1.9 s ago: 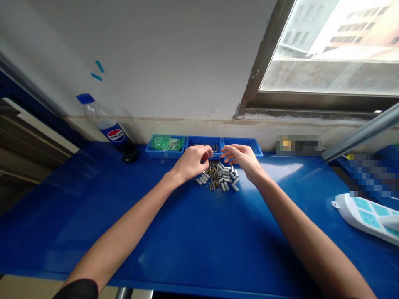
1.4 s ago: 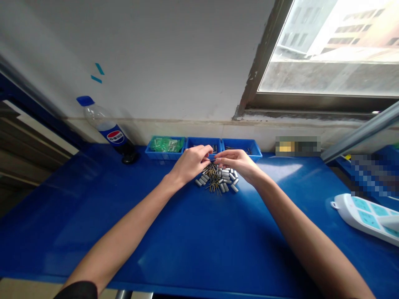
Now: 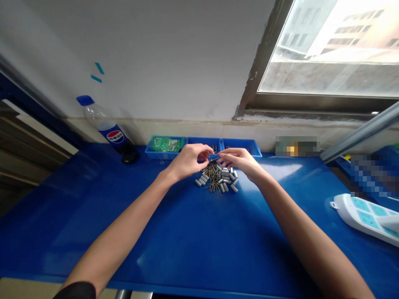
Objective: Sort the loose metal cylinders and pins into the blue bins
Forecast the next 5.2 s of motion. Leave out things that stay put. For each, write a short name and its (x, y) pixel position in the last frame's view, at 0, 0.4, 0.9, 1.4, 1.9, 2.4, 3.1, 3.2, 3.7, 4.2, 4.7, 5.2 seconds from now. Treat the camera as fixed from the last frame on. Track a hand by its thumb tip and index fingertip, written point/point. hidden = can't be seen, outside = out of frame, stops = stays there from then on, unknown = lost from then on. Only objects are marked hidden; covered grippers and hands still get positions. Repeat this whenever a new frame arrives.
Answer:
left hand: (207, 161)/(214, 156) (207, 162)/(214, 158) (205, 164)/(210, 162) (199, 165)/(207, 165) (211, 161)/(214, 160) (217, 164)/(212, 162) (203, 165)/(207, 167) (203, 165)/(208, 166) (203, 165)/(209, 166) (205, 166)/(211, 166) (204, 164)/(215, 159) (215, 158)/(215, 154)
right hand: (220, 156)/(218, 156) (217, 159)/(214, 162) (221, 156)/(220, 157) (228, 151)/(226, 150) (223, 156)/(221, 156) (219, 160)/(217, 159) (227, 151)/(226, 150) (226, 151)/(225, 150) (224, 153)/(224, 151) (224, 152)/(223, 152) (224, 154)/(222, 153) (217, 160)/(214, 158)

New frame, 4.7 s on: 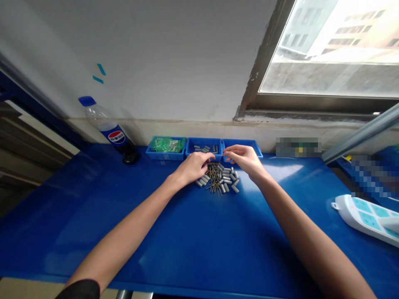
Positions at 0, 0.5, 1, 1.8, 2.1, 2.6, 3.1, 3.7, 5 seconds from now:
thin metal pin: hidden hidden hidden hidden hidden (213, 160) (223, 155) hidden hidden
left hand: (205, 164)/(215, 160) (216, 159)/(216, 155) (205, 168)/(212, 167) (205, 167)/(211, 167) (208, 164)/(212, 164) (211, 162)/(212, 161) (210, 166)/(212, 163) (204, 163)/(214, 159) (206, 167)/(210, 169)
right hand: (224, 154)/(223, 154) (217, 160)/(215, 158) (231, 149)/(230, 146) (227, 152)/(226, 151) (226, 152)/(225, 152) (223, 158)/(221, 157) (225, 152)/(225, 152) (229, 149)/(228, 149) (231, 148)/(229, 147)

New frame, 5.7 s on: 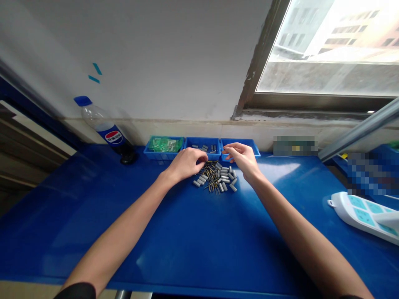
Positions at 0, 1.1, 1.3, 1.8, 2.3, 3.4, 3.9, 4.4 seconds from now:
left hand: (203, 163)/(208, 163) (200, 168)/(205, 168) (201, 166)/(206, 166) (210, 157)/(210, 154) (209, 159)/(212, 156) (201, 164)/(212, 161) (208, 150)/(209, 147) (209, 150)/(208, 145)
right hand: (225, 148)/(224, 150) (227, 149)/(226, 148) (225, 151)/(224, 151) (217, 152)/(217, 154) (216, 157)/(216, 156) (225, 150)/(225, 149) (213, 159)/(213, 159) (213, 160)/(217, 157)

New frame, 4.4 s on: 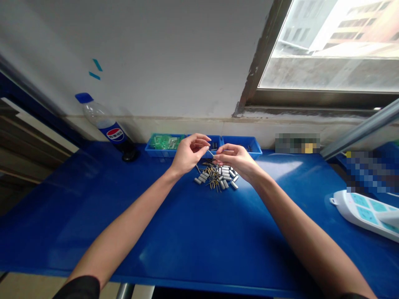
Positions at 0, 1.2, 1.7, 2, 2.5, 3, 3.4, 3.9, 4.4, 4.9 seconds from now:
thin metal pin: (198, 169) (201, 167) (214, 155) (213, 156) hidden hidden hidden hidden hidden hidden
left hand: (210, 148)/(210, 142) (194, 168)/(198, 171) (211, 157)/(212, 158) (212, 157)/(211, 157) (204, 167)/(213, 165) (201, 163)/(207, 164) (203, 159)/(210, 160) (211, 155)/(214, 151) (202, 166)/(209, 161) (200, 162)/(209, 161)
right hand: (214, 157)/(218, 154) (229, 143)/(228, 143) (217, 148)/(217, 150) (216, 154)/(216, 154) (231, 142)/(232, 138) (230, 142)/(229, 141) (228, 143)/(227, 143) (217, 152)/(217, 153) (231, 143)/(229, 141) (228, 144)/(227, 143)

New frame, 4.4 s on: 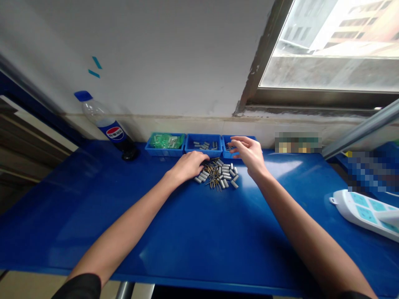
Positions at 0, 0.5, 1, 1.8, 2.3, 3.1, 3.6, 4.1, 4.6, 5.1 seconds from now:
thin metal pin: hidden hidden (212, 150) (215, 150) (229, 148) hidden hidden hidden hidden hidden
left hand: (202, 165)/(210, 160) (201, 161)/(209, 160) (208, 150)/(217, 147) (213, 157)/(213, 151) (201, 163)/(209, 162) (212, 151)/(216, 145) (213, 151)/(217, 146) (204, 166)/(211, 166) (203, 161)/(210, 161) (210, 155)/(215, 145)
right hand: (232, 142)/(230, 140) (228, 143)/(227, 143) (223, 147)/(222, 147) (218, 151)/(219, 151) (230, 143)/(230, 143) (220, 146)/(219, 149) (217, 153)/(215, 152) (229, 146)/(228, 141) (227, 148)/(224, 146) (219, 150)/(217, 148)

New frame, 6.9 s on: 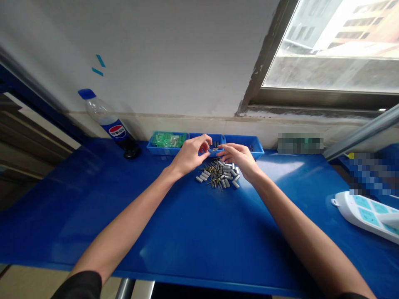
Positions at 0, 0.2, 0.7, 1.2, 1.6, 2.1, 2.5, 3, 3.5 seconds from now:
thin metal pin: hidden hidden hidden hidden hidden hidden (219, 156) (220, 160) (228, 149)
left hand: (209, 154)/(212, 147) (208, 154)/(213, 149) (213, 163)/(223, 159) (208, 165)/(217, 166) (205, 163)/(211, 165) (208, 160)/(216, 160) (214, 158)/(224, 154) (221, 160)/(218, 158) (212, 161)/(215, 158)
right hand: (222, 146)/(218, 149) (221, 147)/(216, 150) (237, 137)/(233, 139) (237, 152)/(235, 163) (237, 150)/(234, 161) (234, 153)/(232, 162) (225, 163)/(221, 160) (221, 164)/(219, 165) (231, 154)/(229, 156)

